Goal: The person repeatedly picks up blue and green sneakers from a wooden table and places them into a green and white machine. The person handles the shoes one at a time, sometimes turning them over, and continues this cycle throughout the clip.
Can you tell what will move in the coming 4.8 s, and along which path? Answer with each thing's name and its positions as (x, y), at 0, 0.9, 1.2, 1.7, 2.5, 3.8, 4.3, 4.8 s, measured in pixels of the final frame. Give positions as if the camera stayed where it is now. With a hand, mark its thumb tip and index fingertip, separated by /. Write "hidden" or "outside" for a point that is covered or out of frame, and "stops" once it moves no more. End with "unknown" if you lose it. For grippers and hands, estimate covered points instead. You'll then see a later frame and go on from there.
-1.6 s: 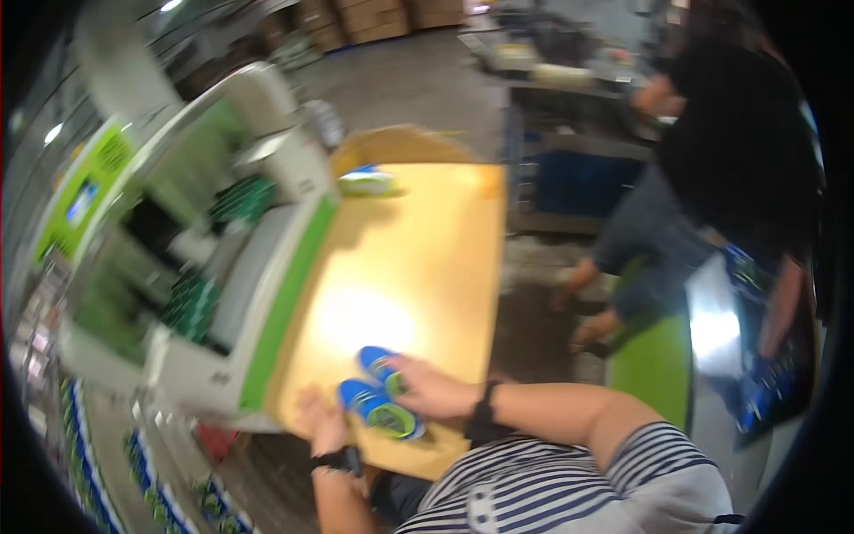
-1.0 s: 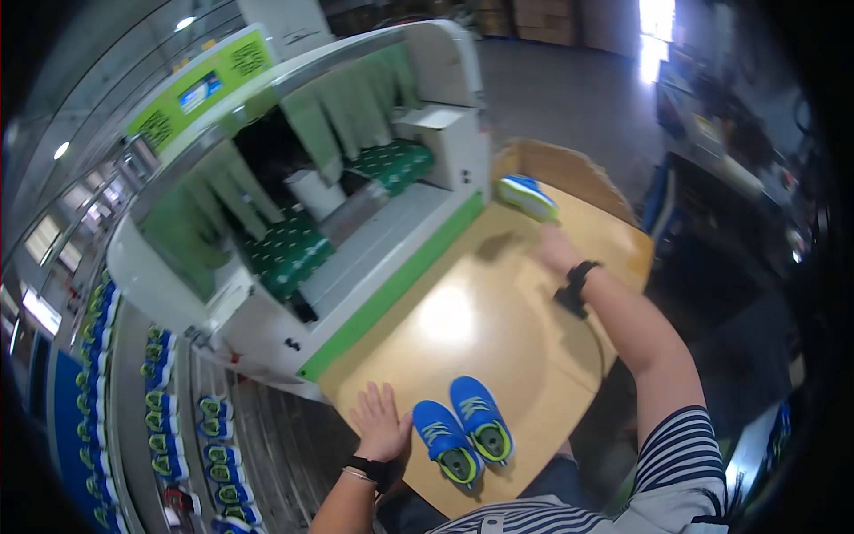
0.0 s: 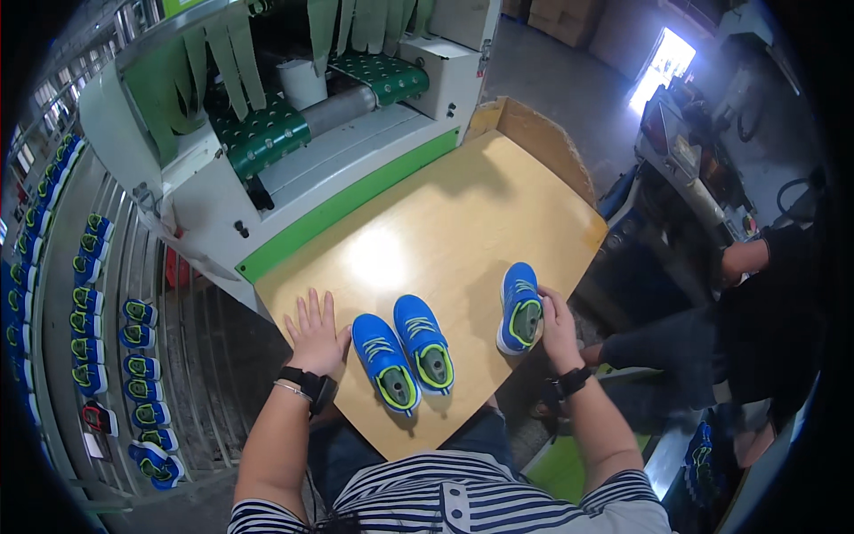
blue and green sneaker: (519, 307) (460, 332) stops
blue and green sneaker: hidden (495, 153) (495, 153) (499, 151) (510, 295) (502, 320) stops
blue and green sneaker: hidden hidden hidden hidden hidden (502, 152) (500, 200) (424, 295)
left hand: (350, 329)/(325, 295) (346, 328)/(324, 295) (347, 335)/(323, 300) (351, 345)/(324, 310) (351, 329)/(328, 295) (336, 348)/(314, 312) (340, 340)/(317, 304) (445, 325)/(386, 256)
right hand: (543, 300)/(538, 290) (457, 342)/(466, 313) (477, 288)/(481, 278) (473, 157)/(486, 151) (516, 325)/(532, 281) (492, 156)/(525, 159) (506, 231)/(511, 194) (465, 387)/(464, 346)

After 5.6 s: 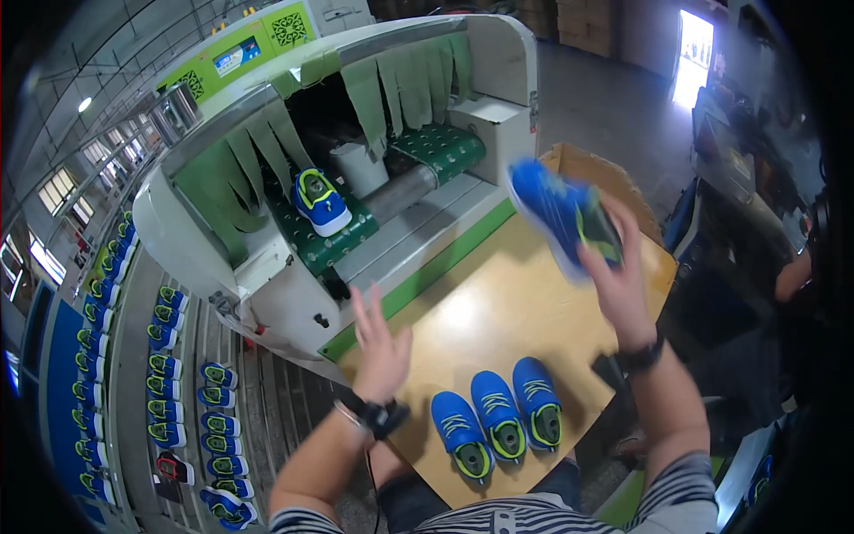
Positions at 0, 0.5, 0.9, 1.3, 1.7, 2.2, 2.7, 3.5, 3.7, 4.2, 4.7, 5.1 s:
blue and green sneaker: (538, 403) (538, 403) (538, 403) (538, 403) (538, 403) (538, 403) (538, 403) (538, 400) (535, 399) (426, 120) (395, 127) (395, 127)
blue and green sneaker: (566, 220) (415, 124) (415, 124) (415, 124) (415, 124) (415, 124) (415, 124) hidden hidden hidden hidden hidden
blue and green sneaker: hidden hidden (564, 198) (560, 189) (560, 186) (548, 199) (554, 353) (352, 193) (295, 191) (292, 179) stops
blue and green sneaker: hidden hidden hidden hidden hidden hidden hidden (588, 214) (588, 214) (588, 214) (560, 237) (578, 363)
left hand: (407, 330)/(372, 288) (421, 394)/(396, 365) (424, 391)/(399, 362) (422, 397)/(397, 368) (420, 402)/(395, 373) (418, 397)/(393, 366) (420, 388)/(395, 357) (376, 206)/(319, 181) (322, 182)/(282, 184) (431, 375)/(403, 336) (425, 380)/(400, 339) (426, 366)/(401, 328)
right hand: (581, 250)/(601, 200) (434, 207)/(408, 193) (547, 323)/(537, 291) (560, 194)/(558, 171) (535, 193)/(547, 178) (541, 232)/(543, 211) (560, 402)/(574, 346) (527, 441)/(550, 392) (537, 428)/(555, 380) (442, 140)/(440, 107) (572, 264)/(578, 238) (627, 349)/(629, 336)

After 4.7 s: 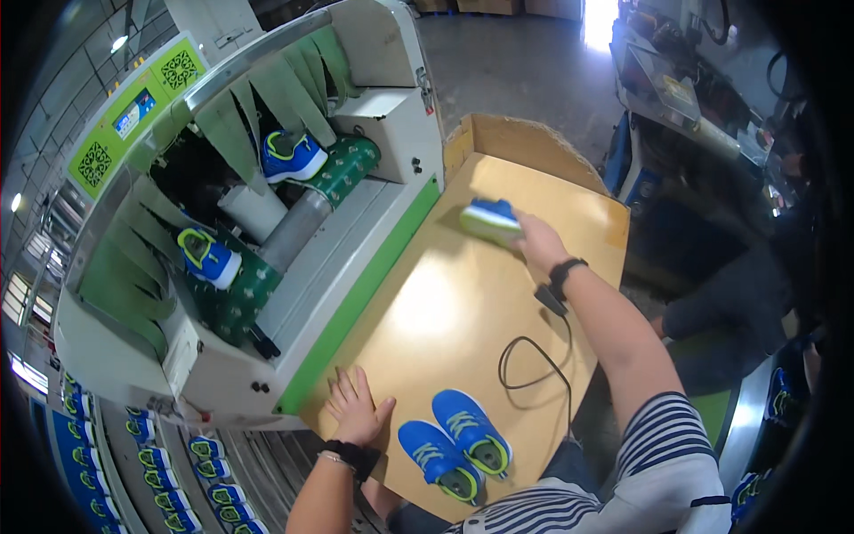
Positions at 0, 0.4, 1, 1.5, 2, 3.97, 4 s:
blue and green sneaker: (492, 222) (548, 348) (504, 392) (511, 384) (510, 387) (501, 427) (501, 427)
blue and green sneaker: hidden hidden hidden hidden (442, 218) (493, 279) (498, 285)
left hand: (393, 404)/(356, 370) (391, 389)/(355, 357) (393, 383)/(359, 358) (402, 379)/(366, 354) unknown
right hand: (514, 243)/(514, 214) (597, 321)/(596, 305) (505, 416)/(506, 375) (510, 410)/(509, 372) (511, 411)/(510, 373) (519, 296)/(526, 258) (525, 303)/(533, 266)

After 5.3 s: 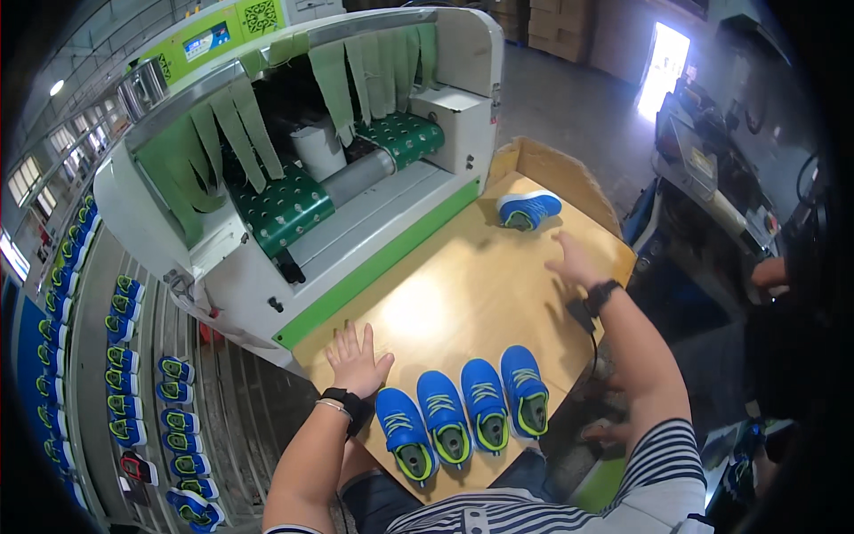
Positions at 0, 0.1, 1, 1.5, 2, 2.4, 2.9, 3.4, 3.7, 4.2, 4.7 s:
blue and green sneaker: (484, 405) (484, 405) (484, 405) (484, 405) (484, 405) (484, 405) (484, 405) (484, 405) (484, 405) (484, 405) (423, 132)
blue and green sneaker: (524, 390) (524, 390) (524, 390) (526, 397) (504, 285) (385, 115) (358, 116) stops
blue and green sneaker: (528, 210) (523, 212) (523, 307) (314, 163) (259, 181) (259, 181) (259, 181) (259, 181) (259, 181) hidden hidden
blue and green sneaker: hidden hidden hidden hidden hidden (517, 212) (453, 240) (460, 303) (507, 331) (265, 190) (235, 161)
left hand: (393, 358)/(368, 326) (391, 362)/(365, 330) (456, 365)/(427, 289) (353, 192)/(294, 164) (377, 334)/(360, 285) (386, 373)/(355, 332) unknown
right hand: (547, 265)/(552, 237) (541, 227)/(544, 202) (557, 284)/(554, 271) (523, 419)/(529, 379) (516, 301)/(536, 262) (404, 151)/(387, 121) (433, 257)/(453, 225) (484, 295)/(477, 261) (542, 365)/(539, 298) (480, 440)/(498, 395) (429, 144)/(442, 110)

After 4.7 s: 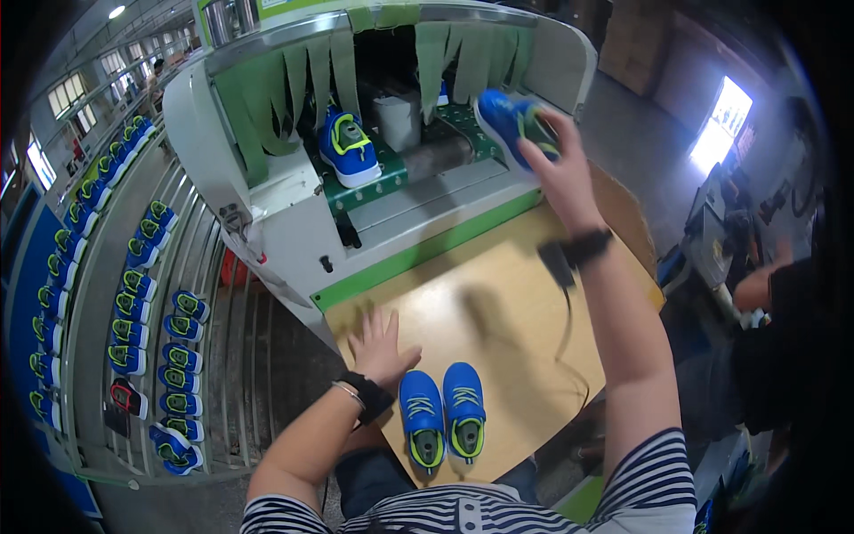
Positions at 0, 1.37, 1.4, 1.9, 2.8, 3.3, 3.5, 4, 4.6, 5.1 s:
blue and green sneaker: (464, 410) (464, 410) (464, 410) (464, 410) (509, 367) (477, 100) (442, 98) stops
blue and green sneaker: (518, 132) hidden hidden hidden (452, 96) hidden hidden hidden hidden hidden
blue and green sneaker: hidden (587, 262) (575, 260) (508, 360) (379, 147) (355, 128) stops
blue and green sneaker: hidden hidden hidden hidden hidden hidden hidden (564, 241) (560, 275) (488, 392)
left hand: (420, 347)/(395, 306) (420, 361)/(403, 317) (419, 361)/(401, 317) (450, 330)/(445, 287) (407, 154)/(366, 125) (425, 333)/(403, 292) (408, 370)/(395, 339) (408, 366)/(395, 333) (417, 368)/(402, 333) (419, 358)/(405, 325)
right hand: (523, 145)/(540, 116) (589, 279)/(602, 268) (578, 287)/(596, 267) (547, 383)/(535, 351) (536, 370)/(549, 337) (488, 141)/(473, 117) (447, 267)/(439, 239) (530, 392)/(535, 360) (574, 301)/(586, 289) (502, 393)/(507, 352)

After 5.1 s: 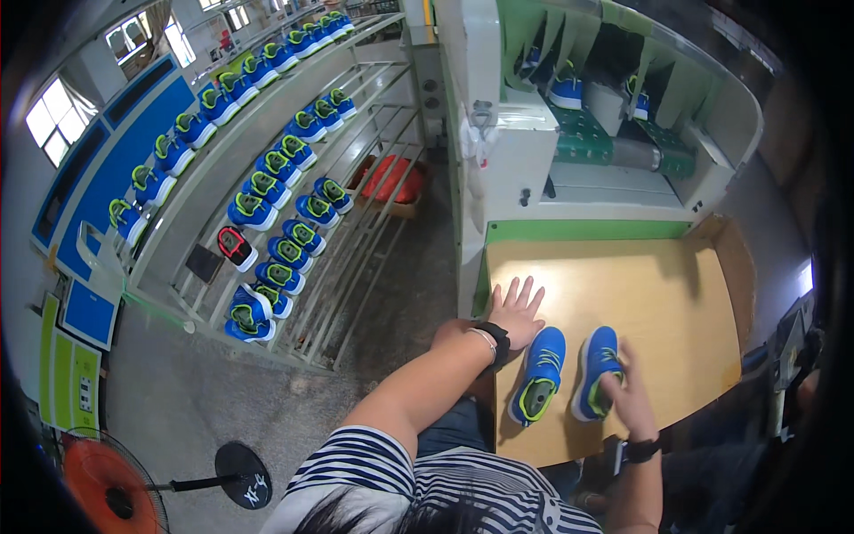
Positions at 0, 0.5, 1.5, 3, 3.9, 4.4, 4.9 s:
blue and green sneaker: (598, 372) (574, 384) (585, 372) (571, 386) (571, 386) (568, 385) (600, 376)
blue and green sneaker: hidden hidden (704, 270) (678, 263) (660, 371) (669, 256) (592, 116)
left hand: (541, 323)/(540, 288) (539, 324)/(538, 290) (533, 324)/(532, 290) (531, 327)/(530, 294) (584, 272)/(585, 283) (623, 294)/(612, 217) (593, 144)/(556, 100)
right hand: (603, 381)/(619, 346) (561, 404)/(576, 373) (559, 399)/(576, 374) (683, 290)/(704, 278) (637, 410)/(651, 376) (539, 426)/(587, 378) (604, 398)/(627, 368)

